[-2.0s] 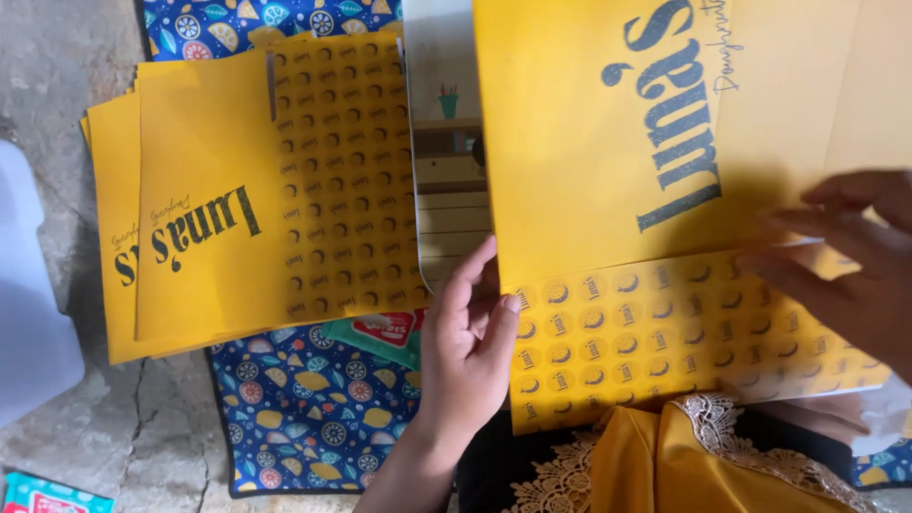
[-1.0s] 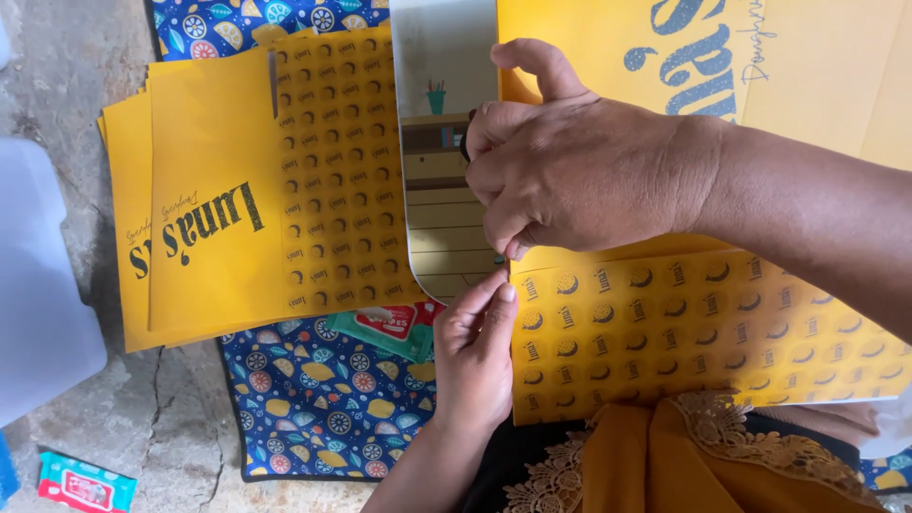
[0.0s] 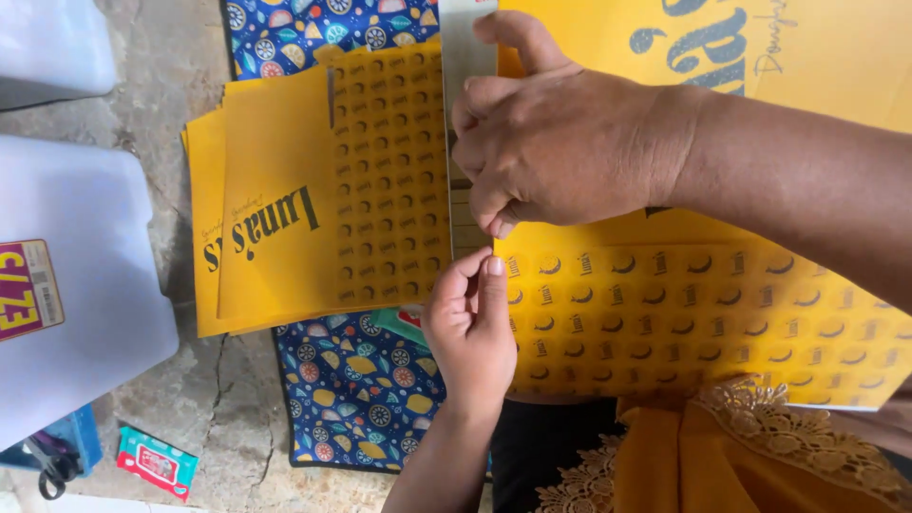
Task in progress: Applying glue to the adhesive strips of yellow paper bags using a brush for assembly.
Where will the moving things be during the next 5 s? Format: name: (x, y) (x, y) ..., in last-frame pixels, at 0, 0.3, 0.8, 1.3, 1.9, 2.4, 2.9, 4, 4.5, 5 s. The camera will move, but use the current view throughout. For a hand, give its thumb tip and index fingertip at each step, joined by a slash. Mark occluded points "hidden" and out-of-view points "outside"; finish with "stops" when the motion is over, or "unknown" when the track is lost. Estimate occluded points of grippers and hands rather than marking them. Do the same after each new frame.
yellow Luna's paper bag: (741, 171) (736, 170) (728, 172) (733, 174) (746, 169) (745, 166) (761, 186) stops
left hand: (500, 271)/(500, 257) (507, 282)/(503, 268) (504, 297)/(515, 286) (518, 296)/(521, 283) (523, 288)/(524, 275) (528, 272)/(528, 254) (555, 291)/(554, 234) (546, 275)/(551, 226) stops
right hand: (505, 220)/(511, 233) (510, 230)/(516, 239) (524, 248)/(527, 253) (526, 250)/(532, 259) (517, 249)/(530, 257) (764, 219)/(765, 209) (787, 281)/(811, 288) (764, 261)/(820, 281) (765, 264)/(825, 286) (766, 265)/(828, 283)

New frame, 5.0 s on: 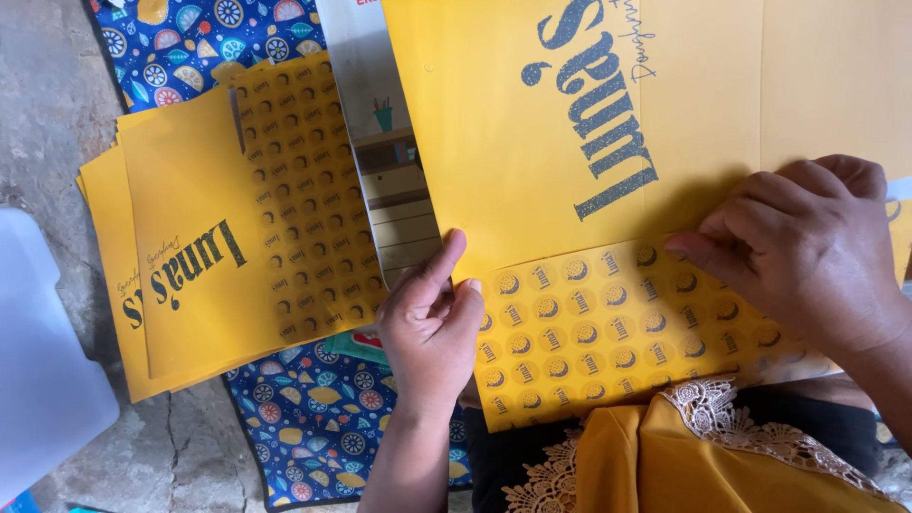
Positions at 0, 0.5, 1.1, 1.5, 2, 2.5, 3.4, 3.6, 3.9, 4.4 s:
yellow Luna's paper bag: (656, 160) (653, 158) (637, 171) (637, 171) (639, 173) (636, 172) (646, 171) (656, 178) stops
left hand: (471, 285)/(460, 238) (469, 285)/(458, 238) (457, 290)/(439, 243) (452, 292)/(436, 244) (455, 293)/(441, 246) (454, 290)/(438, 244) (461, 292)/(447, 249) (466, 292)/(454, 250) stops
right hand: (677, 239)/(733, 248) (676, 235)/(736, 247) (701, 250)/(741, 216) (714, 254)/(751, 225) (709, 260)/(749, 231) (707, 256)/(745, 235) (740, 259)/(761, 215) (740, 259)/(764, 237) stops

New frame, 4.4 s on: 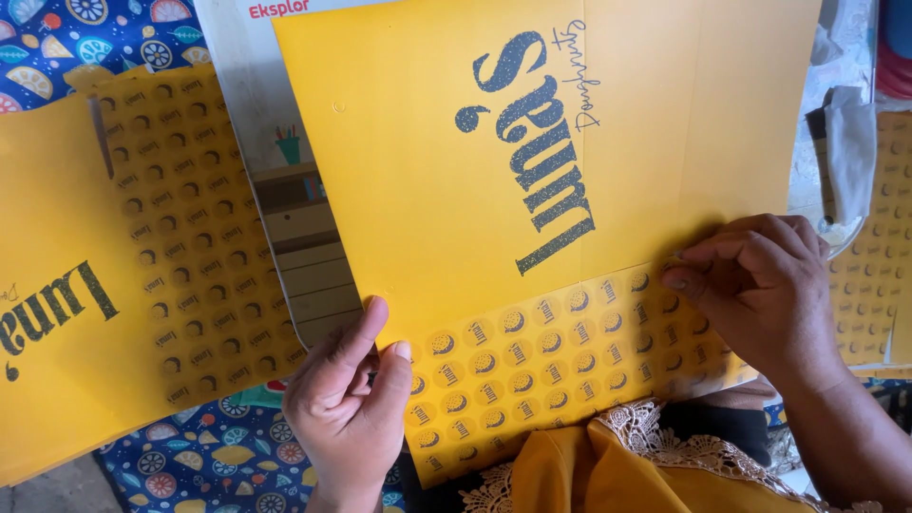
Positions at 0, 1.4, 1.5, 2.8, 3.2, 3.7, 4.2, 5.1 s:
left hand: (402, 354)/(379, 314) (402, 350)/(379, 307) (403, 350)/(380, 307) (408, 341)/(395, 297) (410, 339)/(395, 294) (412, 335)/(396, 290) (411, 334)/(397, 288) (414, 332)/(396, 282)
right hand: (672, 280)/(694, 262) (684, 274)/(702, 259) (684, 272)/(695, 258) (682, 297)/(652, 270) (678, 304)/(634, 263) (657, 328)/(580, 300) (652, 325)/(583, 295) (648, 318)/(578, 292)

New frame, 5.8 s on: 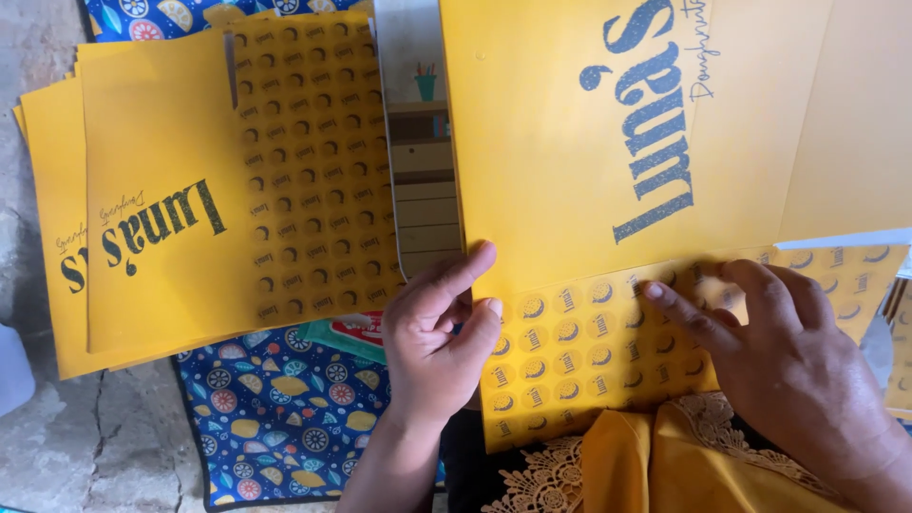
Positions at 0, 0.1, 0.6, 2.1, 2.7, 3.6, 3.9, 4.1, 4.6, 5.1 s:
yellow Luna's paper bag: (694, 188) (693, 187) (694, 184) (682, 182) (682, 183) (682, 189) (680, 187) stops
left hand: (496, 307)/(488, 254) (497, 306)/(490, 254) (491, 305)/(490, 250) (485, 298)/(487, 246) (483, 297)/(485, 247) (480, 290)/(485, 238) (525, 290)/(529, 282) (591, 334)/(587, 305) (605, 348)/(616, 297) (606, 348)/(612, 297)
right hand: (709, 326)/(655, 287) (711, 324)/(656, 284) (711, 315)/(654, 275) (707, 306)/(660, 264) (681, 314)/(662, 261) stops

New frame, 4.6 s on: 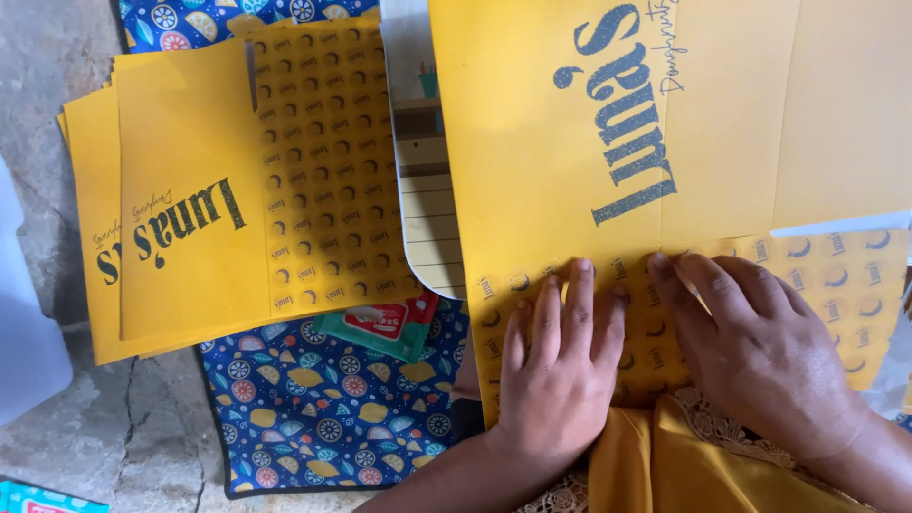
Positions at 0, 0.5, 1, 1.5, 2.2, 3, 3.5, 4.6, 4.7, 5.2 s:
yellow Luna's paper bag: (678, 177) (675, 175) (670, 172) (668, 180) (664, 179) (664, 176) (658, 175) (619, 192) stops
left hand: (604, 341)/(614, 290) (606, 342)/(611, 290) (501, 299)/(435, 236) (521, 319)/(481, 238) (506, 302)/(475, 230) (514, 311)/(473, 224) (512, 308)/(469, 217) (490, 303)/(415, 218) stops
right hand: (686, 309)/(664, 256) (688, 309)/(663, 256) (685, 305)/(658, 252) (649, 313)/(629, 266) (645, 308)/(635, 264) (645, 308)/(634, 263) (637, 313)/(627, 264) (602, 308)/(618, 234) (632, 301)/(654, 229) (677, 274)/(691, 213)

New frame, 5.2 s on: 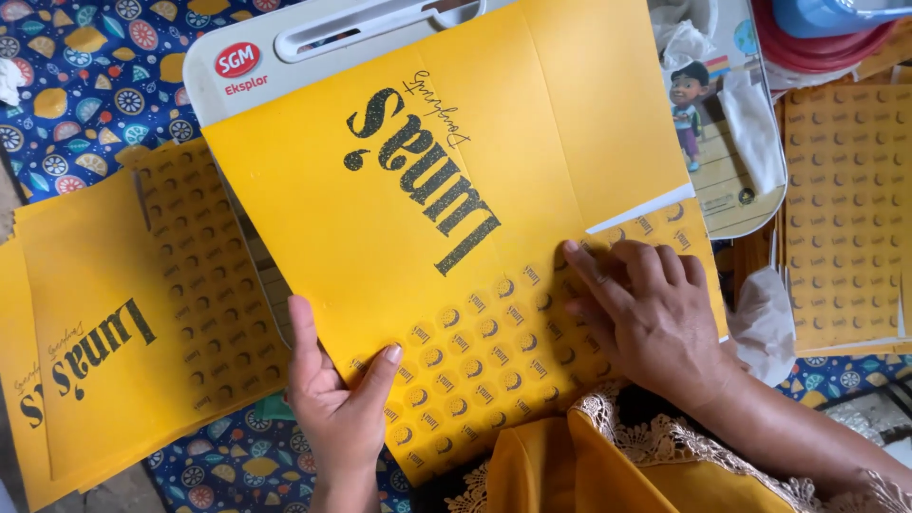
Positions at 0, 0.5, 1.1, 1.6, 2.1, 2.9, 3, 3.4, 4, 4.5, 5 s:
yellow Luna's paper bag: (499, 231) (513, 227) (502, 226) (479, 252) (496, 250) (480, 255) (480, 239) (495, 237) (505, 253) stops
long white wipe: (751, 131) (751, 131) (751, 131) (759, 166) (498, 292) (679, 209) stops
crumpled white tissue: (684, 43) (684, 43) (684, 43) (684, 43) (684, 43) (684, 43) (684, 43) (612, 221) (410, 360) (216, 471) (314, 354)
left hand: (390, 359)/(298, 296) (393, 373)/(297, 307) (380, 358)/(289, 289) (366, 349)/(282, 279) (385, 344)/(306, 274) (360, 362)/(300, 292) (361, 357)/(305, 290) (379, 348)/(319, 288) (389, 360)/(336, 295) (404, 373)/(348, 304) (395, 370)/(320, 303)
right hand: (576, 303)/(573, 244) (597, 298)/(593, 255) (622, 268)/(624, 231) (746, 139)/(763, 105) (539, 293)/(520, 278) (704, 133)/(718, 123) (715, 75)/(726, 54) (661, 239)/(634, 251) (542, 311)/(516, 295) (383, 365)/(353, 360) (439, 269)/(442, 268)

